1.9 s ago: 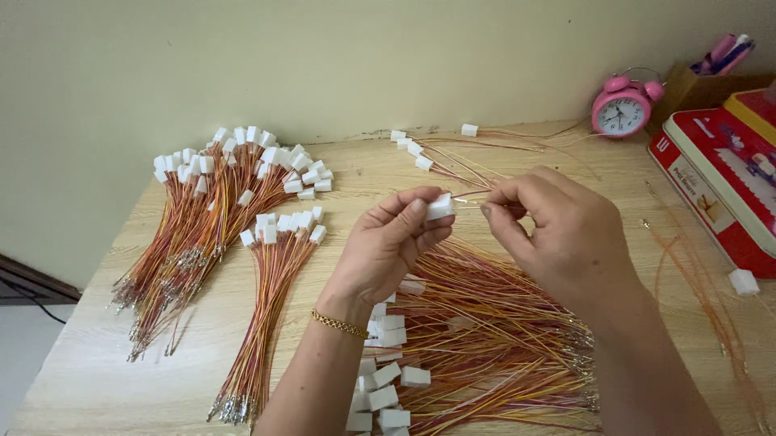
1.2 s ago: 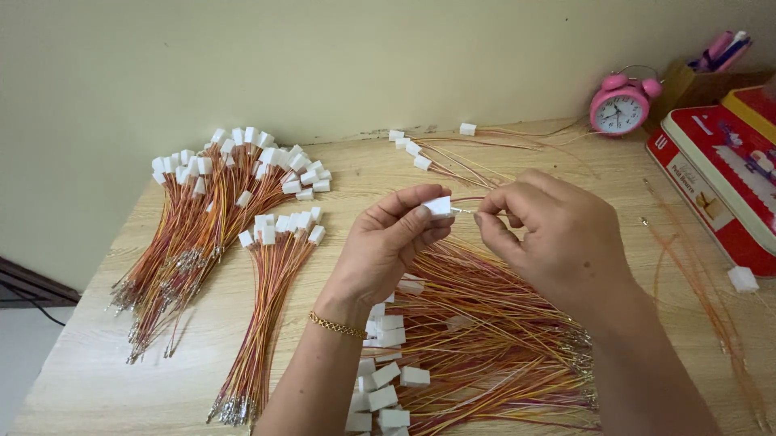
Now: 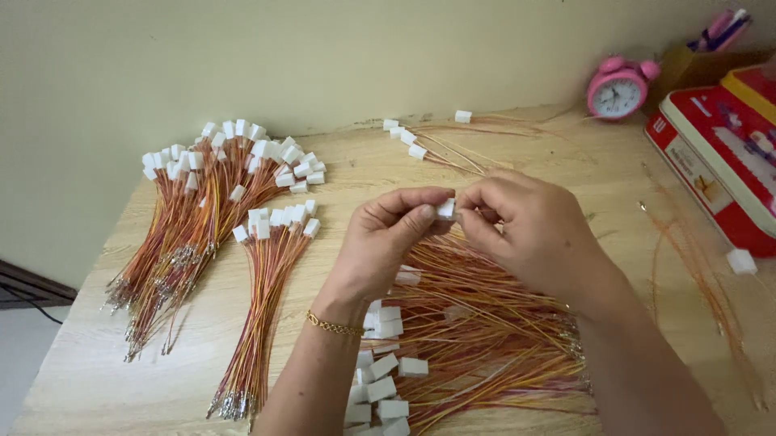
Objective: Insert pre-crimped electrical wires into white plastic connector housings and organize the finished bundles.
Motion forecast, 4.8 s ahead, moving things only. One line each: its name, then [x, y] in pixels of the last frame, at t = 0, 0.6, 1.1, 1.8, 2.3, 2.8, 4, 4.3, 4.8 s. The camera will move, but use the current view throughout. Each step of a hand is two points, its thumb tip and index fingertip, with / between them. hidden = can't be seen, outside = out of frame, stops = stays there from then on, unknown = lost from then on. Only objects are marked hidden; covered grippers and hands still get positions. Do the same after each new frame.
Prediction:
white connector housing with wires: [446, 210] [384, 203] [394, 214] stops
white connector housing with wires: [417, 151] [417, 151] [417, 151] [417, 151] [417, 151] [417, 151] [403, 138] [428, 171] [431, 178]
crimped orange wire: hidden hidden hidden hidden [543, 104] [553, 125] [494, 159] [479, 175] [473, 179]
left hand: [430, 213]/[442, 195] [377, 209]/[385, 190] [383, 226]/[390, 212] [369, 228]/[376, 212] [355, 211]/[358, 189] [374, 165]/[374, 149] [393, 146]/[407, 133] [407, 165]/[433, 155] [412, 168]/[437, 163]
right hand: [465, 218]/[467, 213] [491, 220]/[485, 206] [687, 204]/[688, 210] [653, 207]/[669, 215] [560, 114]/[558, 109] [574, 131]/[590, 133] [510, 168]/[505, 157] [496, 184]/[491, 174] [491, 185]/[490, 181]

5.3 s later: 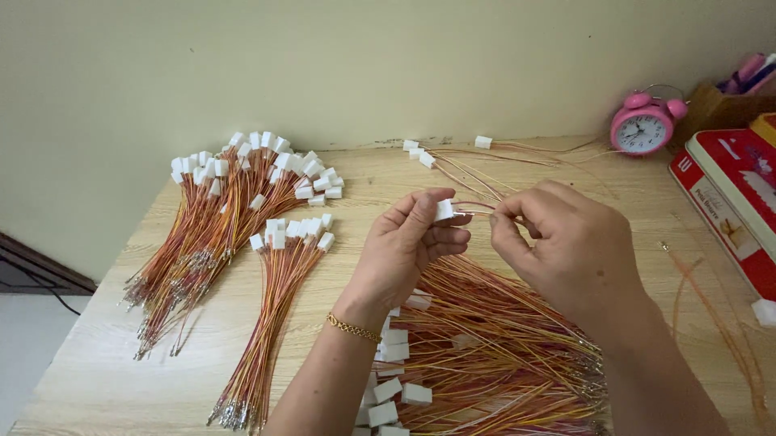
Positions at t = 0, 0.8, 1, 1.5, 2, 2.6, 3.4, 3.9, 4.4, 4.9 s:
white connector housing with wires: [444, 210] [449, 217] [450, 221] [440, 216] [450, 225] [446, 221] [390, 222] [412, 224] stops
crimped orange wire: [485, 213] [477, 223] [471, 228] [454, 226] [463, 232] hidden hidden hidden hidden hidden
left hand: [424, 195]/[451, 194] [433, 199]/[460, 199] [440, 206]/[461, 202] [426, 200]/[447, 199] [437, 207]/[457, 207] [433, 210]/[452, 204] [390, 209]/[398, 207] [407, 236]/[408, 238] [403, 184]/[398, 176] [424, 172]/[428, 166]
right hand: [504, 220]/[508, 224] [492, 225]/[500, 232] [486, 228]/[488, 235] [462, 245]/[465, 230] [481, 235]/[469, 225] [465, 232]/[475, 207] [575, 280]/[566, 279] [704, 238]/[704, 238] [700, 257]/[701, 243] [705, 152]/[701, 154]

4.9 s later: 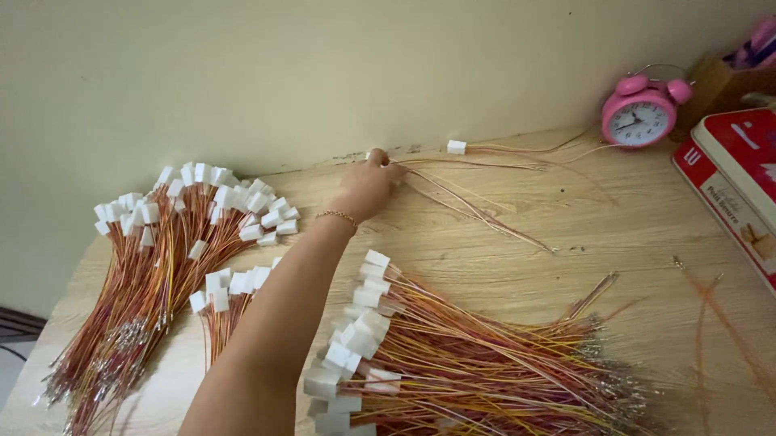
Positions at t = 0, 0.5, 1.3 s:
white connector housing with wires: [389, 179] [385, 181] [416, 268]
crimped orange wire: hidden [509, 251] [452, 293]
left hand: [396, 184]/[401, 176] [376, 188]/[381, 172] [392, 261]/[413, 239]
right hand: [722, 157]/[717, 158] [538, 259]/[539, 253] [478, 301]/[475, 302]

